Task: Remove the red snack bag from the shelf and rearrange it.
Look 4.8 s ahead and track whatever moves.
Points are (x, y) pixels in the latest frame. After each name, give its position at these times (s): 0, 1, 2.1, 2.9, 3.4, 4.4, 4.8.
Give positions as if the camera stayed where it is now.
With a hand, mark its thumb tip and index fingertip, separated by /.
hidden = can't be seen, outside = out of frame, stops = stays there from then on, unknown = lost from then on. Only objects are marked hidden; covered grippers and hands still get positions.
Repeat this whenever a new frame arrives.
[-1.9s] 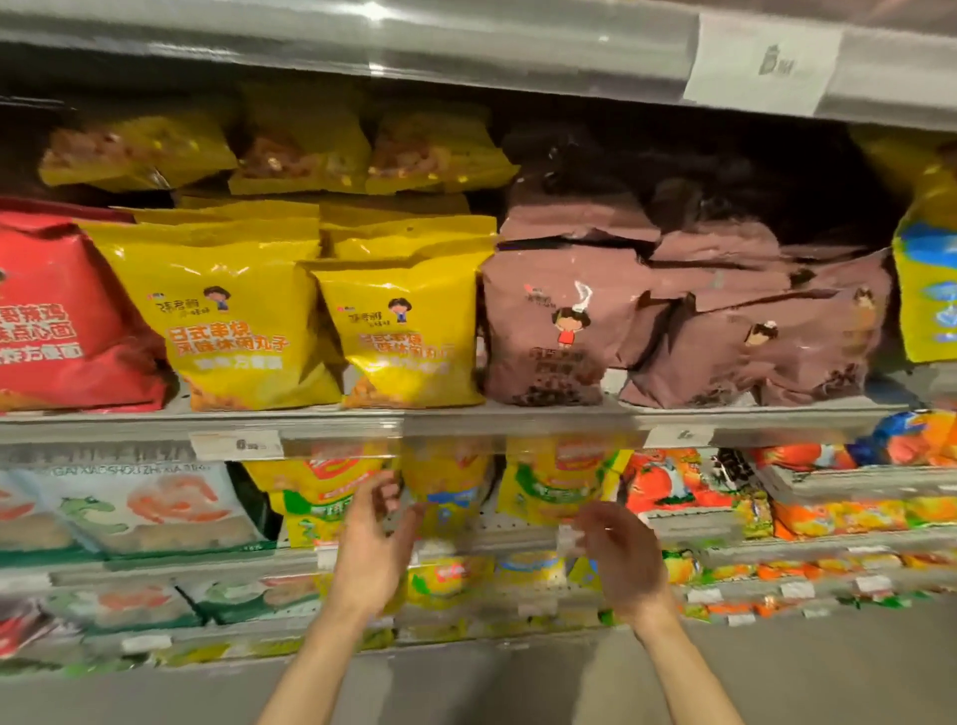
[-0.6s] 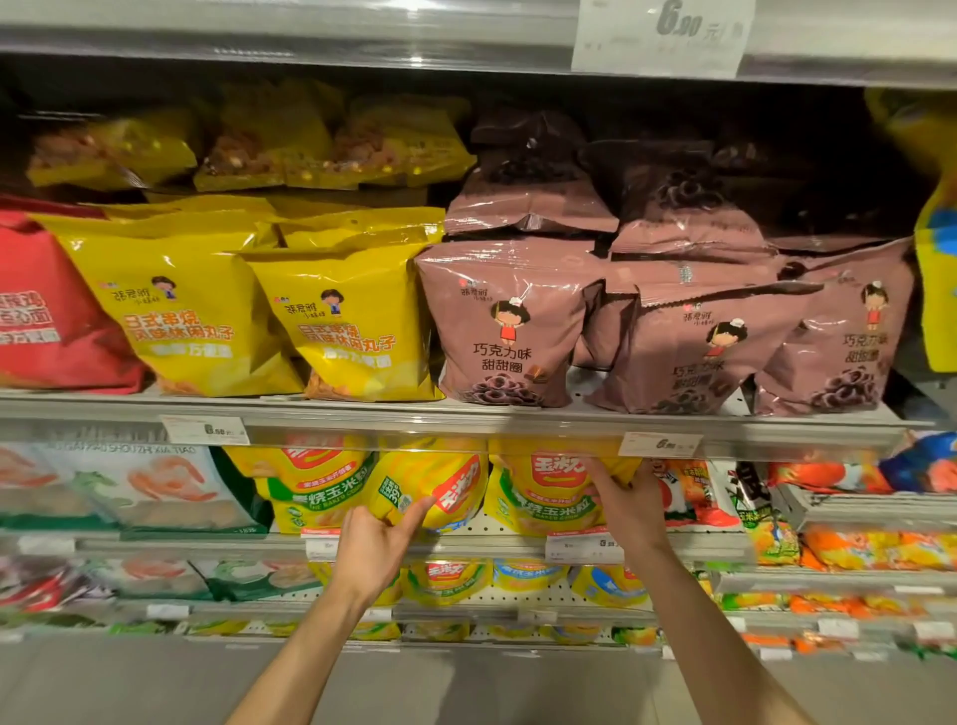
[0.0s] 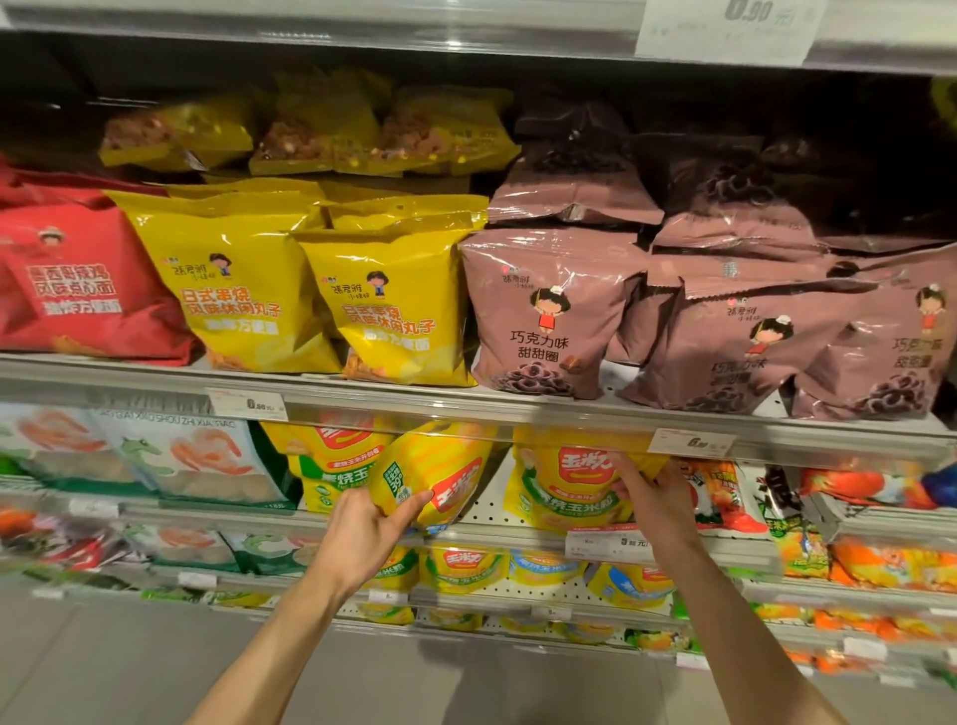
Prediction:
yellow corn pouch with blue band: (434, 474) (366, 506) (416, 508) (581, 479) (585, 486) (574, 483) (575, 477)
yellow corn pouch with green band: (576, 478) (522, 475) (416, 468) stops
left hand: (427, 495)/(390, 538) (321, 488)/(320, 498) (380, 491)/(372, 507) (559, 496)/(540, 459) (566, 475)/(528, 468) (563, 456)/(523, 464) (555, 472)/(515, 438)
right hand: (613, 456)/(624, 463) (556, 449)/(557, 451) (519, 508)/(520, 479) (608, 500)/(616, 482) (624, 479)/(621, 462) (612, 458)/(608, 459) (597, 481)/(617, 471)

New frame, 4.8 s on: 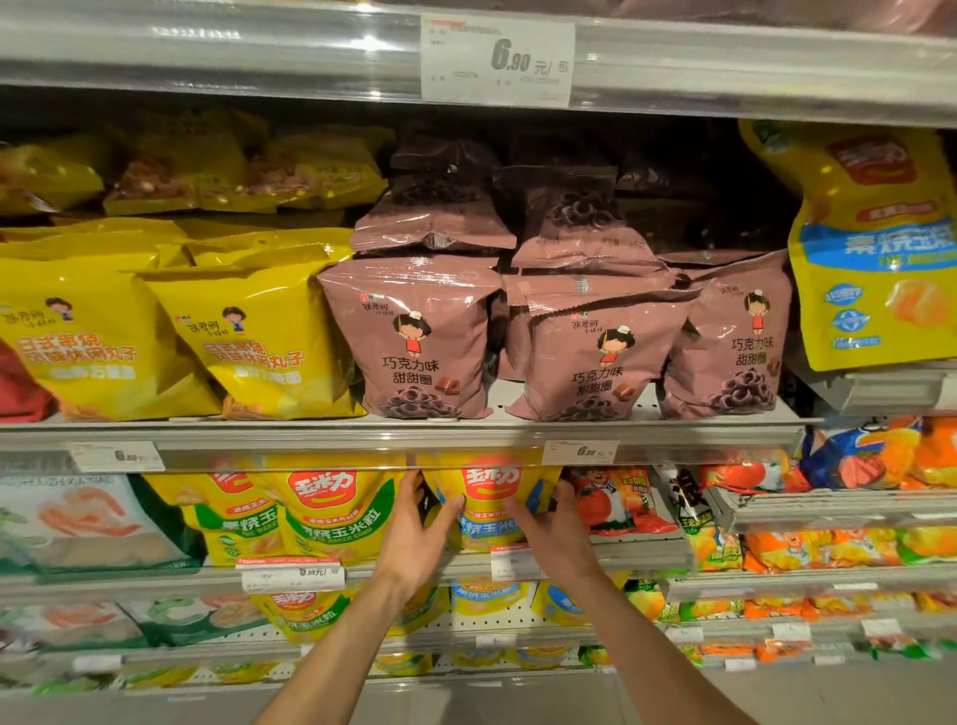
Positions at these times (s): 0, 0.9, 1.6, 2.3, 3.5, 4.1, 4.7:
yellow corn pouch with blue band: (490, 498) (470, 500) (484, 503) stops
red tomato snack bag: (616, 501) (616, 501) (616, 501) (626, 502) (657, 529) (713, 550) (858, 559)
left hand: (462, 495)/(425, 465) (411, 507)/(397, 481) (432, 555)/(436, 541) (578, 523)/(591, 508) (636, 534)/(606, 524) (707, 610)/(682, 588) (853, 630)/(821, 588)
right hand: (507, 499)/(528, 486) (527, 504)/(527, 496) (655, 574)/(647, 567) (668, 522)/(661, 502) (685, 541)/(694, 537) (764, 618)/(776, 614) (916, 642)/(920, 612)

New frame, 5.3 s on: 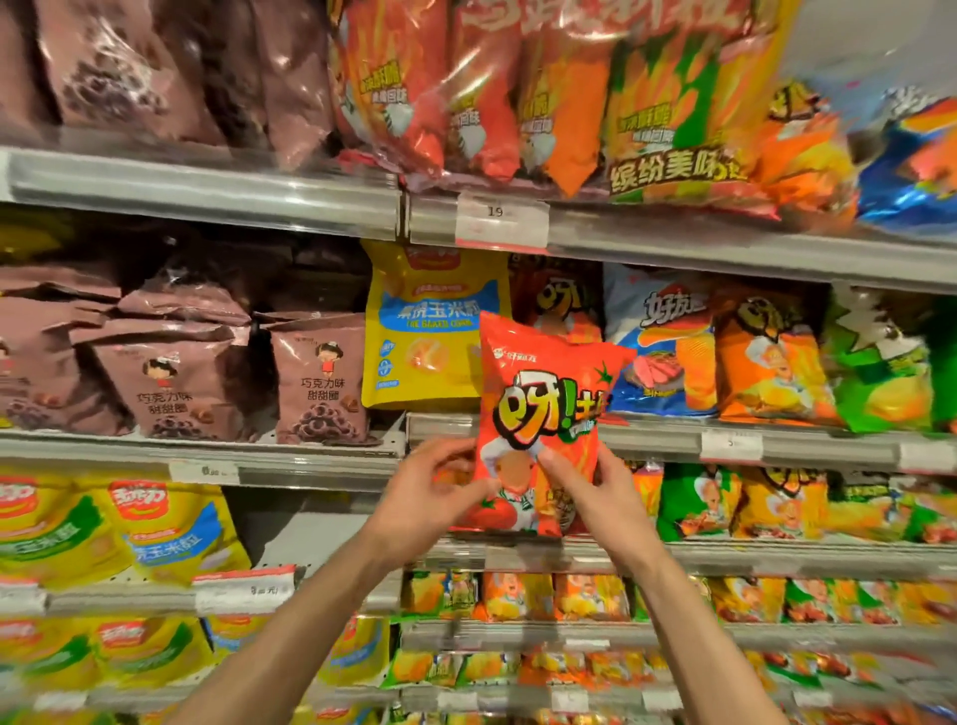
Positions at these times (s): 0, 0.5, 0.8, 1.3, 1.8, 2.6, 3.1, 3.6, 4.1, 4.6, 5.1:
red tomato snack bag: (541, 429) (568, 382) (564, 378) (571, 380) (565, 375) (474, 332) (468, 334) (473, 335) (490, 324) stops
yellow corn pouch with blue band: (434, 318) (438, 326) (441, 328) (408, 324) (361, 317) (310, 331) (308, 330) (305, 345) (329, 395) (279, 490) (283, 523)
left hand: (501, 481)/(493, 447) (429, 341)/(398, 334) (435, 336)/(415, 332) (392, 324)/(370, 316) (327, 300)/(318, 306) (269, 335)/(265, 332) (263, 338)/(263, 332) (254, 361)/(261, 352) (270, 447)/(271, 411) (252, 530)/(230, 512) (263, 547)/(232, 521)
right hand: (546, 450)/(546, 432) (579, 368)/(574, 370) (578, 363)/(570, 366) (584, 362)/(575, 368) (574, 351)/(570, 361) (449, 308)/(512, 311) (462, 345)/(504, 302) (453, 356)/(477, 312) (371, 424)/(375, 406) (321, 526)/(333, 501) (290, 550)/(360, 526)

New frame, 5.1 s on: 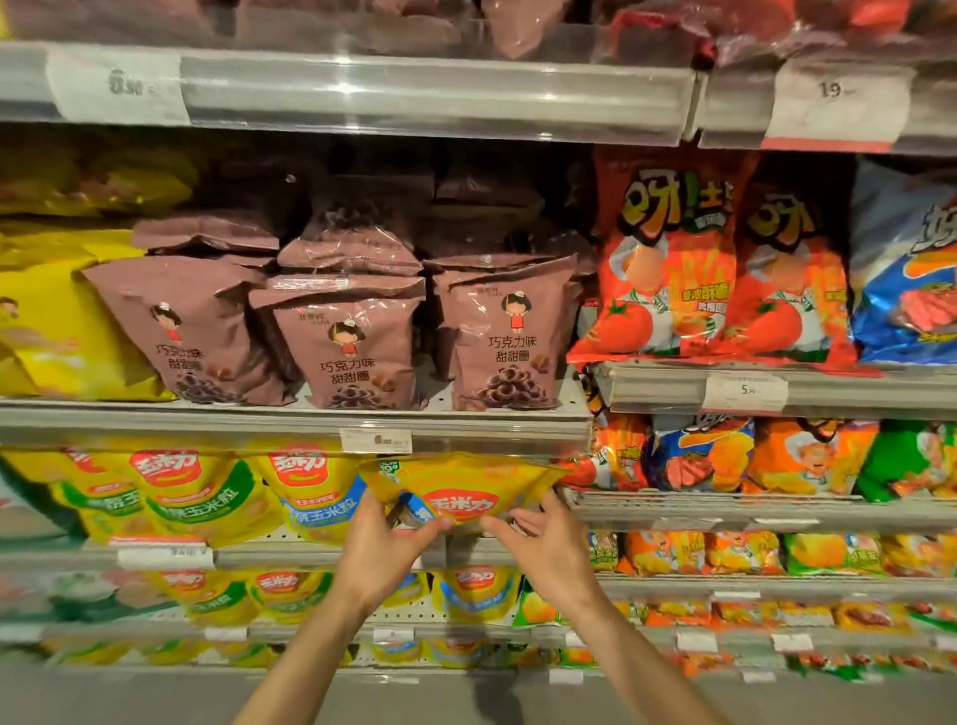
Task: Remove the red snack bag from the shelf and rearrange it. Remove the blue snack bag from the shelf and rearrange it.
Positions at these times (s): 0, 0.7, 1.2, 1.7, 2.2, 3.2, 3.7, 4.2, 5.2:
left hand: (454, 521)/(415, 493) (453, 496)/(425, 495) (449, 493)/(426, 530) (460, 482)/(435, 523) (444, 483)/(423, 478) (398, 476)/(390, 464) (400, 505)/(407, 497) (556, 403)/(571, 397) outside
right hand: (480, 523)/(531, 492) (482, 489)/(535, 473) (483, 494)/(528, 477) (489, 487)/(534, 481) (489, 484)/(526, 466) (518, 493)/(523, 482) (596, 518)/(588, 513) (778, 412)/(766, 406) outside

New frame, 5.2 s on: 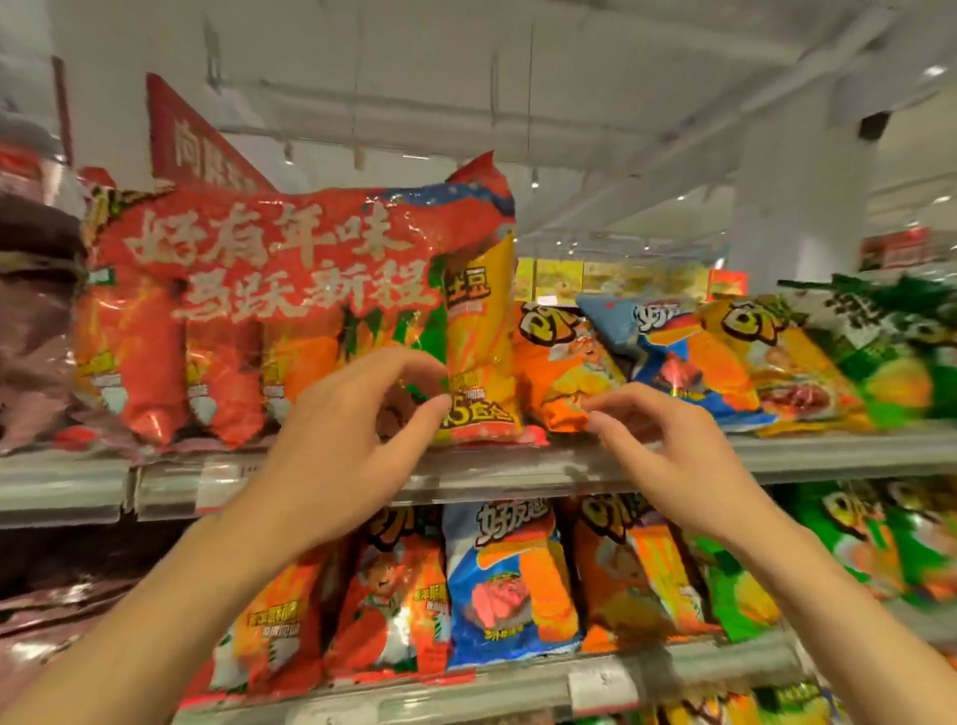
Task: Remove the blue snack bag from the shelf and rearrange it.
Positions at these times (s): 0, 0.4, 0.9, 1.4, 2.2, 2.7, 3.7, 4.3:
blue chip bag: (676, 359) (676, 359) (686, 363) (717, 316) (860, 417) outside outside outside
left hand: (448, 398)/(447, 386) (598, 373)/(589, 352) (687, 358)/(639, 388) (710, 333)/(686, 318) (855, 441)/(803, 401) outside outside outside
right hand: (591, 419)/(581, 417) (722, 352)/(715, 351) (721, 358)/(735, 390) (744, 322)/(722, 321) (929, 437)/(884, 424) outside outside outside

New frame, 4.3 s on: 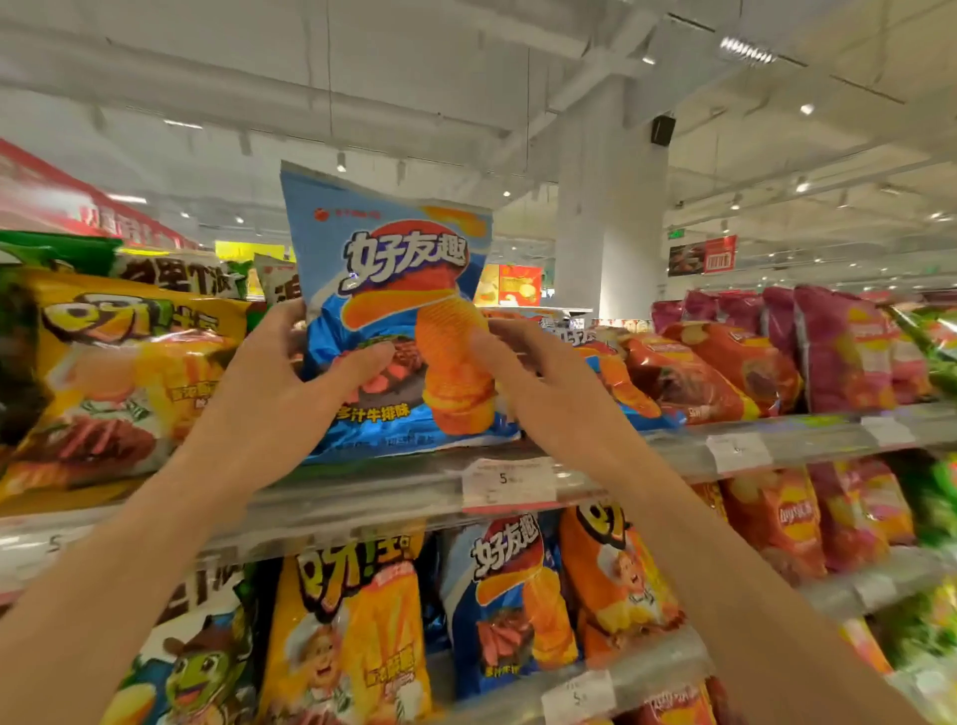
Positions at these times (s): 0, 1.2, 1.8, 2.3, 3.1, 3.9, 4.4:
blue chip bag: (401, 317) (363, 317) (469, 369) (451, 379) (414, 368) stops
orange potato stick bag: (516, 341) (537, 317) (613, 333) (581, 337) (534, 360) (427, 474) outside
left hand: (389, 342)/(356, 307) (366, 333)/(320, 289) (487, 358)/(440, 308) (484, 379)/(438, 333) (375, 394)/(348, 360) (148, 638)/(158, 607) outside
right hand: (473, 331)/(466, 331) (565, 315)/(587, 302) (664, 336)/(656, 327) (636, 336)/(630, 318) (583, 364)/(590, 343) (488, 554)/(513, 473) outside

